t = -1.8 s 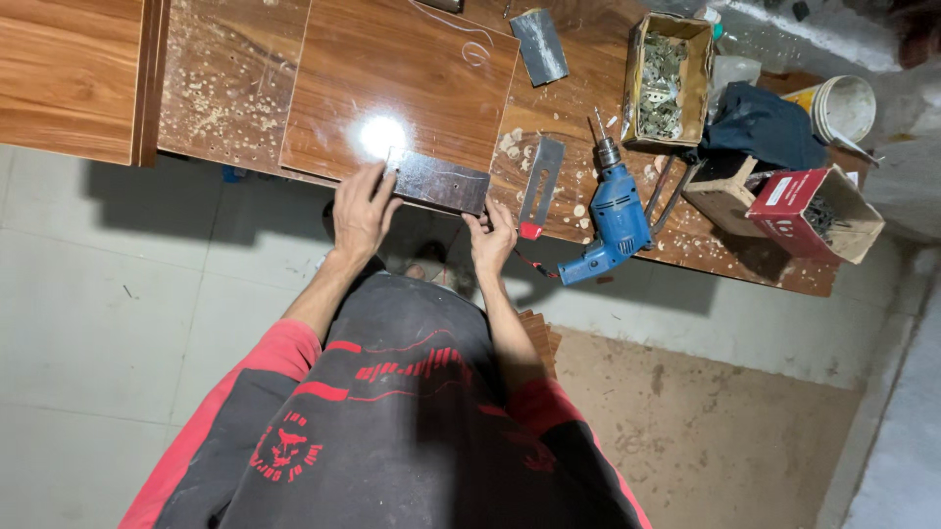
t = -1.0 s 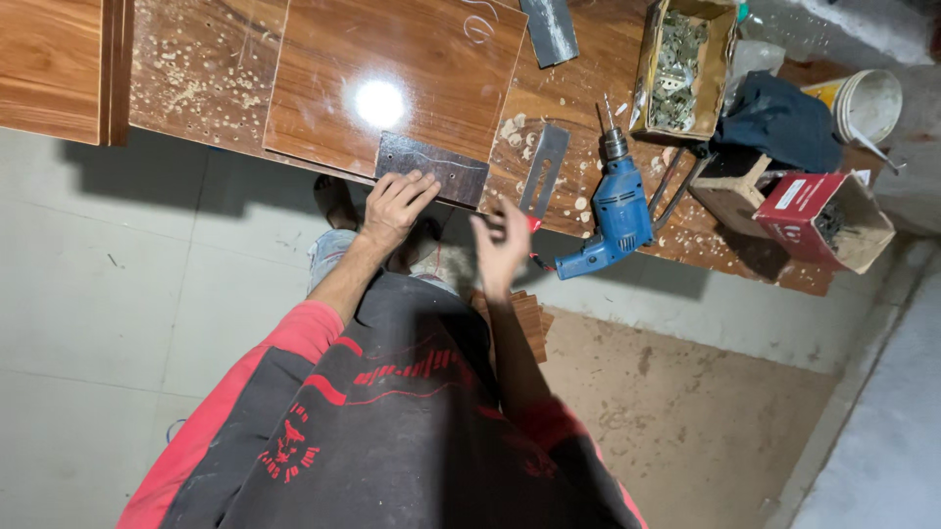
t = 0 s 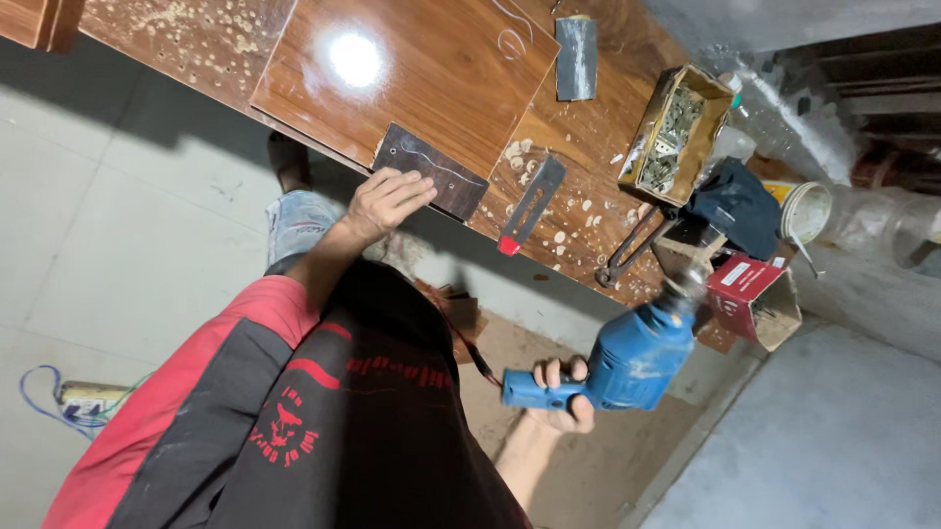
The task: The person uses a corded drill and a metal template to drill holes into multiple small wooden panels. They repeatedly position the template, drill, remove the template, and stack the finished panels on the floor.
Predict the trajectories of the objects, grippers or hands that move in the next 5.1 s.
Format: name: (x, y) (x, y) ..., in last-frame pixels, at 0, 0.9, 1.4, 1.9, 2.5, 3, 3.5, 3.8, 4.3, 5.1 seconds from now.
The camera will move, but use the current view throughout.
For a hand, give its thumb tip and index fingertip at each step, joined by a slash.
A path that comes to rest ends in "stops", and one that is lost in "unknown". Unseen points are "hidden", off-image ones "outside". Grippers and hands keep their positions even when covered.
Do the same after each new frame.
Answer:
blue corded drill: (640, 353) (548, 237) (551, 223) (543, 215) (505, 188) (498, 184) (566, 225) (584, 242) (571, 228) (545, 210)
dark rectangular metal template: (431, 173) (442, 173) (444, 169) (446, 174) (445, 175) (451, 166) (443, 126) (409, 29) (400, 44) (400, 44)
left hand: (413, 203)/(430, 188) (429, 199)/(441, 190) (435, 200)/(447, 190) (435, 199)/(447, 189) (437, 214)/(453, 199) (448, 212)/(459, 201) (424, 159)/(437, 141) (412, 66)/(415, 53) (558, 227)/(572, 165) (584, 190)/(578, 186)
right hand: (582, 406)/(590, 368) (573, 295)/(572, 217) (589, 269)/(587, 211) (578, 263)/(556, 219) (536, 242)/(514, 191) (533, 219)/(524, 162) (593, 289)/(582, 252) (598, 301)/(594, 263) (579, 289)/(584, 242) (582, 281)/(579, 232)

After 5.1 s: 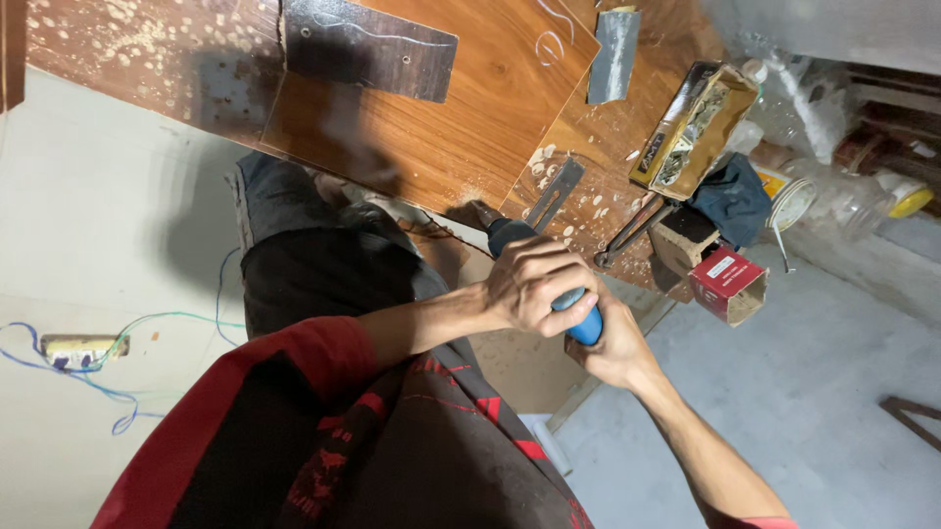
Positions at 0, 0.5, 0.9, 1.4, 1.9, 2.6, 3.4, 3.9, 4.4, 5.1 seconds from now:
blue corded drill: (541, 276) (540, 315) (533, 300) (508, 321) (480, 299) (446, 268) (445, 292) (471, 264) (508, 368) (571, 282)
dark rectangular metal template: (369, 49) (369, 49) (369, 49) (369, 49) (369, 49) (369, 49) (369, 49) (369, 49) (369, 49) outside
left hand: (591, 298)/(584, 285) (478, 210)/(485, 186) (394, 166)/(408, 149) (391, 155)/(406, 142) (389, 151)/(402, 142) (506, 308)/(504, 273) (499, 293)/(499, 258) (399, 217)/(391, 181) (389, 144)/(381, 129) outside
right hand: (573, 341)/(571, 283) (569, 338)/(561, 271) (562, 332)/(558, 271) (535, 369)/(545, 292) (513, 362)/(526, 277) (498, 350)/(503, 283) (499, 318)/(498, 247) (525, 271)/(521, 205) (576, 358)/(561, 267) (530, 288)/(530, 263)

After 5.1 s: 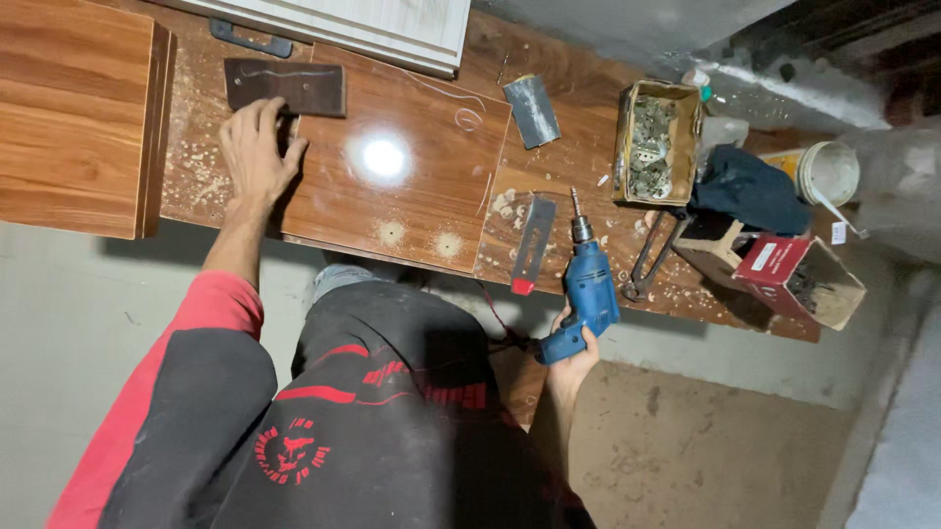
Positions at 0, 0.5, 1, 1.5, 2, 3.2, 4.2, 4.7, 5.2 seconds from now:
blue corded drill: (591, 287) (611, 255) (596, 227) stops
dark rectangular metal template: (285, 88) (206, 68) stops
glossy brown wooden panel: (397, 162) (397, 162) (387, 174) (357, 183) (483, 412) (505, 369) stops
glossy brown wooden panel: (71, 118) (71, 118) (71, 118) (71, 118) (71, 118) (71, 118) (65, 203) (35, 192) outside
left hand: (303, 143)/(281, 102) (409, 265)/(399, 220) (304, 244)/(280, 211) (266, 283)/(263, 260) (292, 307)/(292, 296) (258, 335)/(253, 320) outside outside outside
right hand: (587, 328)/(584, 307) (605, 284)/(621, 291) (449, 266)/(478, 256) (328, 273)/(342, 264) (451, 484)/(467, 473) (444, 378)/(451, 364) (200, 312)/(209, 293) (162, 345)/(162, 315) (265, 312)/(263, 287)

